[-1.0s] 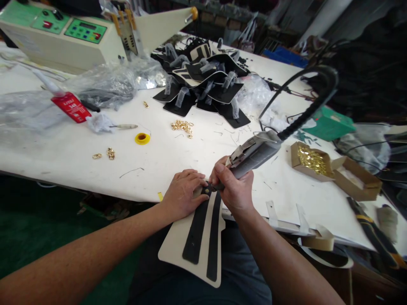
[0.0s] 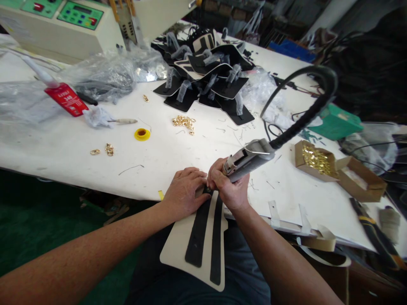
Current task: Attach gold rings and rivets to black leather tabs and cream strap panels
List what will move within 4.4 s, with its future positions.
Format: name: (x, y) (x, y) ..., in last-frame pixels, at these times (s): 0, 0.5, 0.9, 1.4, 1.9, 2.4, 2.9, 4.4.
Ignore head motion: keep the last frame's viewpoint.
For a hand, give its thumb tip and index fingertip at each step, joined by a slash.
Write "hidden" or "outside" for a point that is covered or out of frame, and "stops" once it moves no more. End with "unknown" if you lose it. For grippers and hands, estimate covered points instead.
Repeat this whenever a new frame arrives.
grey corded electric screwdriver: (244, 164) (242, 164) (234, 160) (231, 163) (236, 168) stops
cream panel with black straps: (198, 237) (198, 236) (198, 232) (219, 229) (215, 227) (210, 273) (140, 234) (127, 243)
left hand: (209, 194)/(210, 186) (208, 194)/(210, 186) (209, 195)/(211, 183) (212, 197)/(210, 178) (183, 211)/(177, 197) (198, 275)/(176, 235) (122, 226)/(140, 209) (112, 237)/(125, 216)
right hand: (211, 170)/(214, 181) (211, 170)/(215, 181) (209, 171)/(215, 179) (233, 170)/(234, 162) (278, 248)/(258, 222) (237, 268)/(230, 268) (118, 174)/(124, 169) (126, 218)/(134, 213)

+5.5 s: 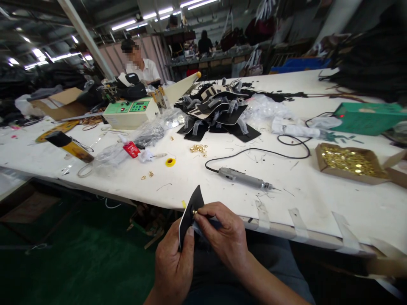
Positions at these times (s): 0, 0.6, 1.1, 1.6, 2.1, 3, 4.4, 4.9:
cream panel with black straps: (190, 225) hidden hidden (297, 265) (240, 223) (250, 211) (275, 194) (275, 194)
left hand: (190, 231)/(193, 215) (209, 242)/(196, 212) (222, 210)/(209, 188) (236, 210)/(230, 209) (232, 203)/(229, 200) (231, 202)/(231, 200) unknown
right hand: (198, 214)/(195, 216) (196, 232)/(199, 214) (237, 210)/(229, 210) (245, 208)/(239, 209) (236, 200)/(237, 199) (238, 199)/(238, 200) (393, 184)/(384, 186) (339, 163)/(343, 161)

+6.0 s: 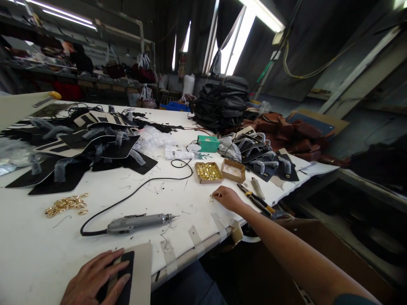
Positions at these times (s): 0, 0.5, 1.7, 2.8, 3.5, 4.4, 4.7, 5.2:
right hand: (216, 196)/(212, 196) (217, 193)/(214, 192) (214, 198)/(212, 197) (218, 200)/(213, 199) (213, 197)/(211, 199) (203, 174)/(205, 172) (205, 171)/(205, 172) (207, 192)/(204, 194)

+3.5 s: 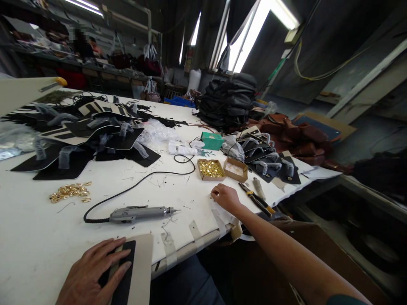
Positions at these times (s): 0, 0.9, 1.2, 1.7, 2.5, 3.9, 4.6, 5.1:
right hand: (214, 193)/(213, 195) (206, 171)/(208, 169) (208, 168)/(207, 169) (208, 188)/(206, 190) (212, 192)/(211, 193) (212, 186)/(212, 189) (209, 188)/(210, 191) (211, 185)/(210, 187)

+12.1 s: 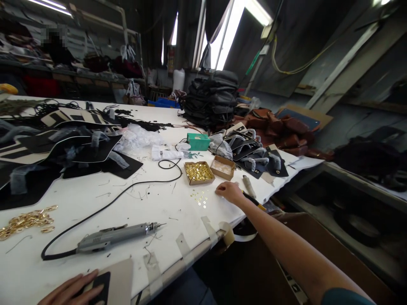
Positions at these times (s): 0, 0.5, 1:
right hand: (216, 192)/(217, 192) (217, 193)/(218, 195) (207, 197)/(205, 199)

